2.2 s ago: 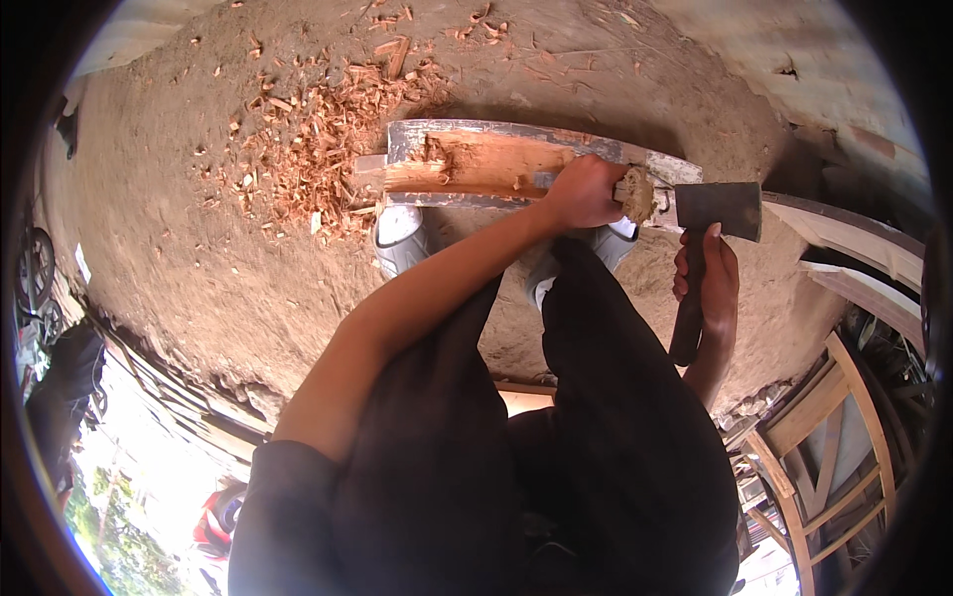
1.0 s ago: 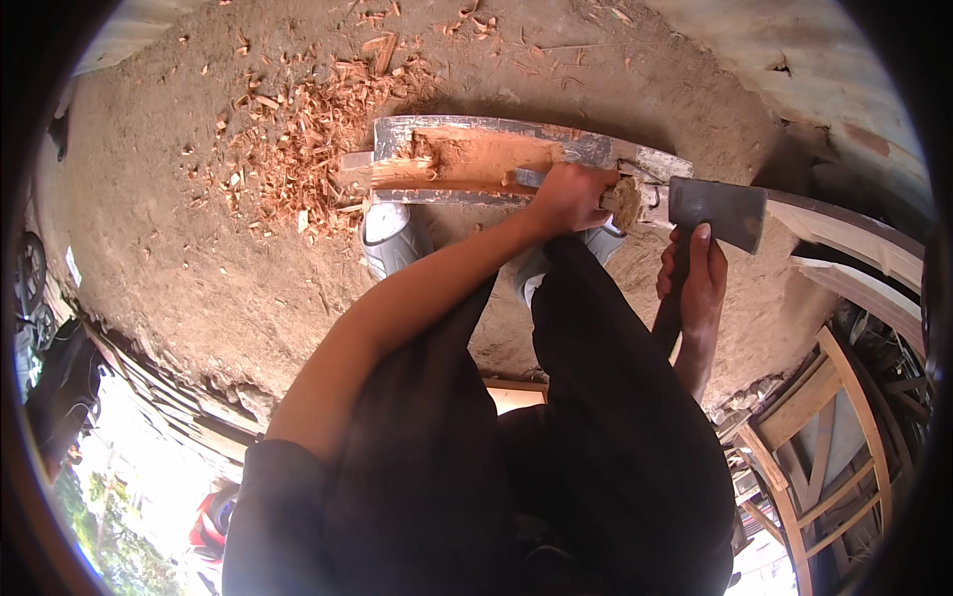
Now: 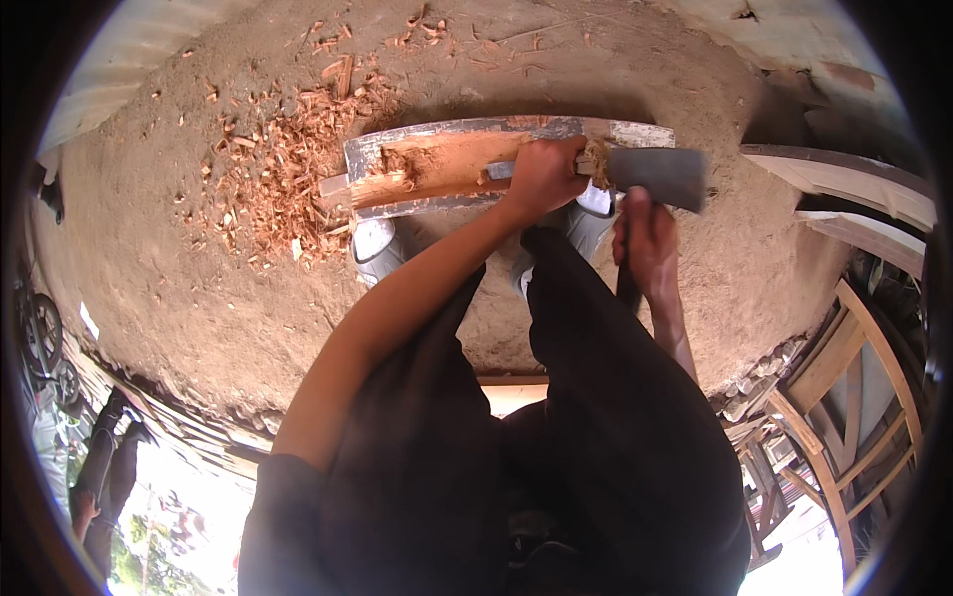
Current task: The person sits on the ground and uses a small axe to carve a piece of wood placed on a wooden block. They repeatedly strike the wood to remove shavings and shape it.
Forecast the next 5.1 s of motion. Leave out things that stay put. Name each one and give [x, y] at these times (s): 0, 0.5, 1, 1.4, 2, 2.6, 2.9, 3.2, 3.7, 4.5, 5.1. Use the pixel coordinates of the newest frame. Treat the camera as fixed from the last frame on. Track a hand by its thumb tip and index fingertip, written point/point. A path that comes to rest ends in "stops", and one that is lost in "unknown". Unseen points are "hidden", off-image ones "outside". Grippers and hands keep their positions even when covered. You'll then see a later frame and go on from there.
small axe with dark handle: [651, 182] [679, 165] [659, 174] [680, 167] [665, 185] [666, 188] [677, 193] [697, 180] [659, 187] [676, 191] [690, 183]
chisel with frayed wooden handle: [582, 165] [585, 163] [589, 173] [586, 161] [593, 179] [594, 171] [592, 171] [590, 170] [586, 171] [602, 169] [596, 170]
right hand: [636, 188]/[617, 215] [671, 171]/[648, 196] [657, 182]/[639, 211] [665, 175]/[642, 199] [666, 191]/[643, 217] [667, 196]/[645, 219] [669, 201]/[649, 219] [673, 188]/[652, 210] [646, 200]/[638, 224] [658, 198]/[644, 217] [675, 184]/[652, 203]

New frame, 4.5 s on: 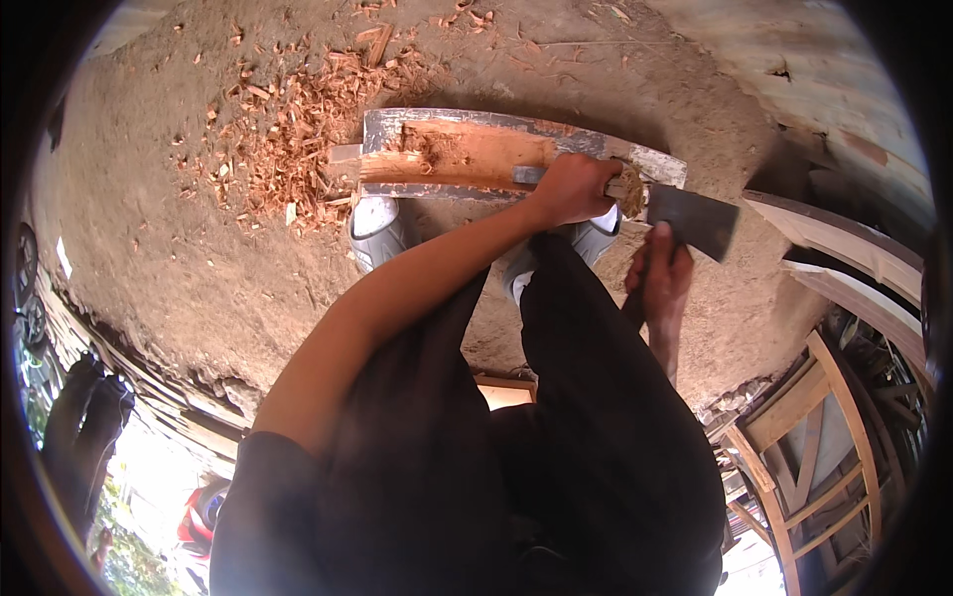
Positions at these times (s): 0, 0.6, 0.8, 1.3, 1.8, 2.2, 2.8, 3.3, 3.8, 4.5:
small axe with dark handle: [683, 222] [698, 217] [681, 213] [671, 211] [661, 210] [677, 205] [678, 198] [686, 200] [646, 203] [665, 214]
chisel with frayed wooden handle: [614, 188] [608, 188] [606, 189] [600, 184] [591, 185] [599, 185] [598, 181] [595, 187] [582, 182] [597, 185]
left hand: [608, 200]/[611, 180] [603, 199]/[608, 178] [604, 197]/[606, 178] [592, 194]/[595, 177] [591, 194]/[594, 176] [593, 193]/[594, 174] [590, 191]/[593, 171] [587, 200]/[591, 178] [581, 192]/[584, 171] [591, 196]/[593, 178]
right hand: [666, 225]/[648, 241] [684, 215]/[658, 229] [671, 221]/[653, 240] [652, 217]/[635, 235] [654, 222]/[634, 242] [671, 213]/[644, 230] [661, 203]/[641, 220] [672, 208]/[652, 228] [629, 213]/[617, 235] [659, 223]/[639, 242]

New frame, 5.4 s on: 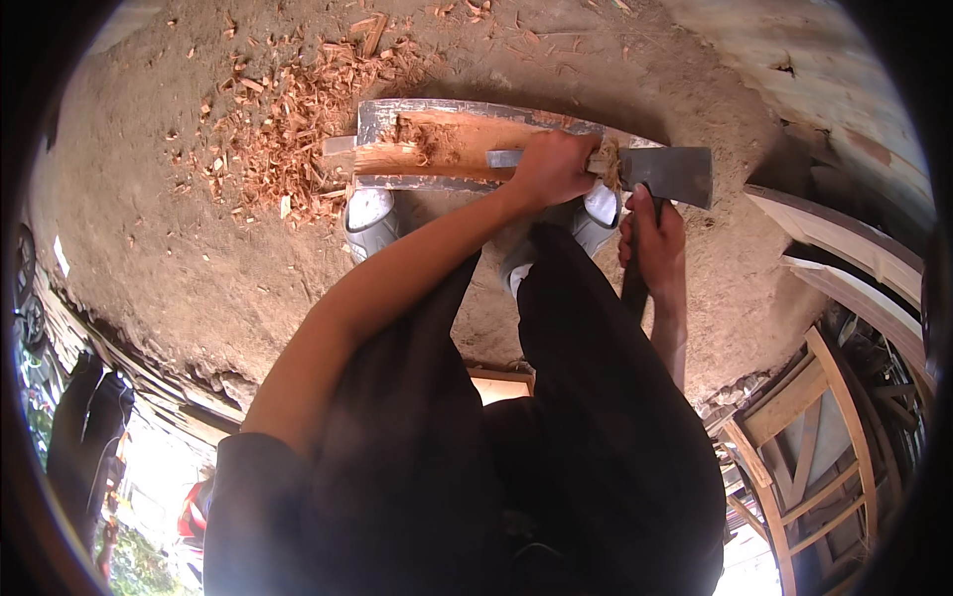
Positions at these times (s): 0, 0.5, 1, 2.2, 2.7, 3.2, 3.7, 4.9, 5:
small axe with dark handle: [660, 180] [700, 185] [668, 191] [668, 189] [658, 177] [689, 181] [666, 179] [663, 183] [691, 188]
chisel with frayed wooden handle: [596, 162] [593, 170] [573, 169] [595, 170] [588, 165] [592, 167] [587, 165] stops
left hand: [590, 177]/[589, 157] [587, 185]/[585, 164] [572, 180]/[570, 160] [595, 179]/[595, 159] [592, 176]/[587, 157] [590, 178]/[586, 159] [585, 173]/[582, 159] stops
right hand: [647, 187]/[632, 210] [685, 194]/[662, 211] [661, 200]/[638, 222] [660, 199]/[639, 219] [651, 185]/[634, 208] [651, 189]/[637, 210] stops

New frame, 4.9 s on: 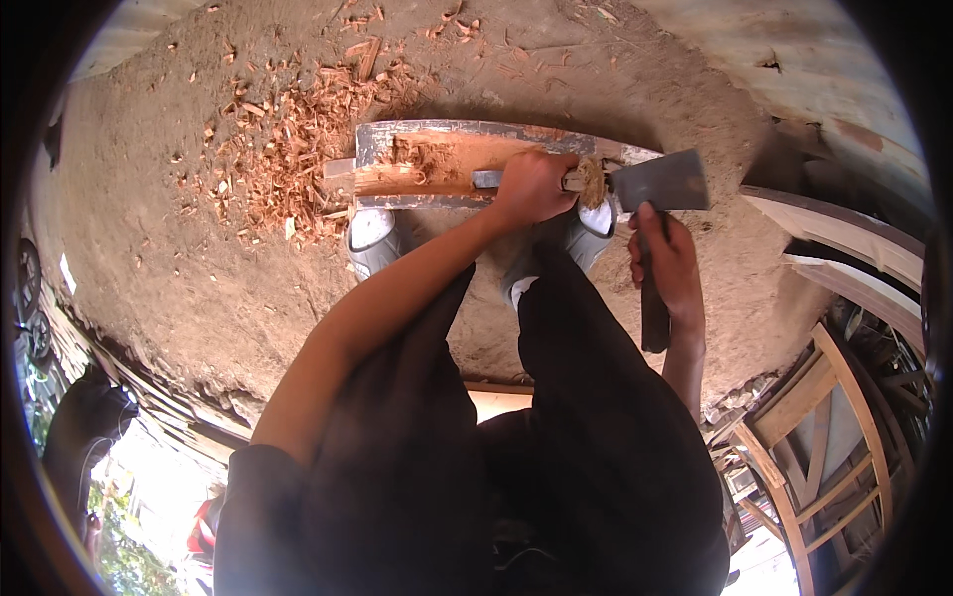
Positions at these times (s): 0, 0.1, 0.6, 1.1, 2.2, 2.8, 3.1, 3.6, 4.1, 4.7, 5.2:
small axe with dark handle: [655, 189] [683, 193] [653, 188] [642, 189] [646, 179] [658, 201] [668, 208] [687, 206] [672, 205] [690, 196] [656, 191]
chisel with frayed wooden handle: [573, 180] [575, 180] [572, 182] [575, 178] [564, 181] [588, 187] [598, 183] [596, 175] stops
left hand: [574, 187]/[572, 172] [575, 188]/[571, 173] [569, 187]/[569, 172] [573, 187]/[573, 171] [560, 191]/[558, 171] [585, 198]/[585, 178] [592, 194]/[599, 169] [590, 186]/[596, 164] stops
right hand: [643, 204]/[630, 228] [646, 201]/[631, 221] [640, 199]/[629, 226] [632, 198]/[623, 224] [629, 190]/[619, 215] [654, 209]/[637, 233] [661, 215]/[641, 238] [660, 210]/[640, 229] [652, 213]/[638, 233] [667, 198]/[647, 215] [643, 201]/[632, 224]

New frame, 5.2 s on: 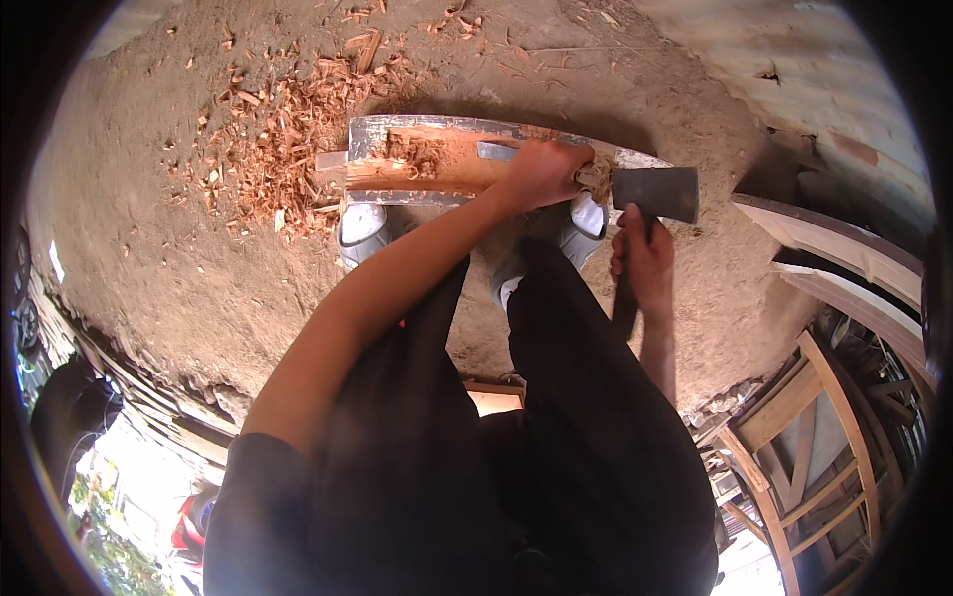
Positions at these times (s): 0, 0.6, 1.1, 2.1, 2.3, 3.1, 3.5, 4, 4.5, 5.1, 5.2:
small axe with dark handle: [651, 197] [631, 204] [636, 215] [659, 208] [631, 197] [651, 215] [629, 199] [655, 215] [639, 201] [648, 195] [661, 199]
chisel with frayed wooden handle: [584, 176] [563, 181] [562, 179] [568, 173] [566, 169] [563, 168] [560, 173] [559, 172] [559, 175] [564, 170] [564, 167]
left hand: [579, 183]/[584, 165] [563, 189]/[566, 173] [559, 186]/[559, 171] [559, 180]/[565, 161] [560, 177]/[567, 158] [558, 178]/[562, 160] [554, 180]/[556, 165] [553, 180]/[558, 162] stops
right hand: [638, 206]/[625, 228] [613, 215]/[602, 241] [619, 221]/[605, 242] [641, 211]/[622, 228] [616, 204]/[604, 226] [633, 216]/[610, 234] [623, 209]/[605, 231] [627, 213]/[606, 227] [624, 205]/[607, 226] [631, 199]/[614, 220] [632, 198]/[612, 218]

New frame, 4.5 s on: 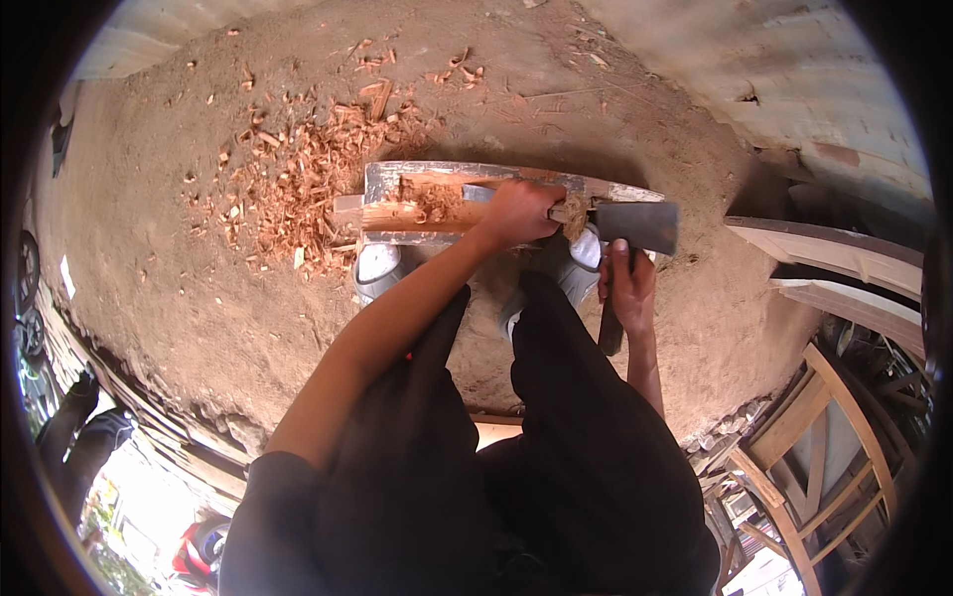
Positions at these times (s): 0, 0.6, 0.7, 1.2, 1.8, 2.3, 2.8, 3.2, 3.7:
small axe with dark handle: [631, 231] [639, 224] [651, 227] [632, 217] [633, 217] [611, 218] [635, 215] [614, 206] [597, 198]
chisel with frayed wooden handle: [557, 212] [562, 207] [561, 205] [559, 199] [555, 198] [551, 199] [556, 195] [545, 192] [534, 193]
left hand: [551, 218]/[554, 201] [553, 215]/[557, 196] [553, 213]/[557, 195] [555, 205]/[558, 184] [550, 204]/[553, 183] [550, 205]/[554, 184] [551, 203]/[553, 182] [542, 199]/[545, 176] [535, 202]/[535, 180]
right hand: [617, 236]/[604, 256] [623, 229]/[609, 250] [624, 229]/[607, 249] [619, 225]/[603, 246] [617, 224]/[603, 247] [597, 227]/[588, 251] [621, 216]/[603, 237] [602, 214]/[587, 238] [586, 209]/[576, 233]

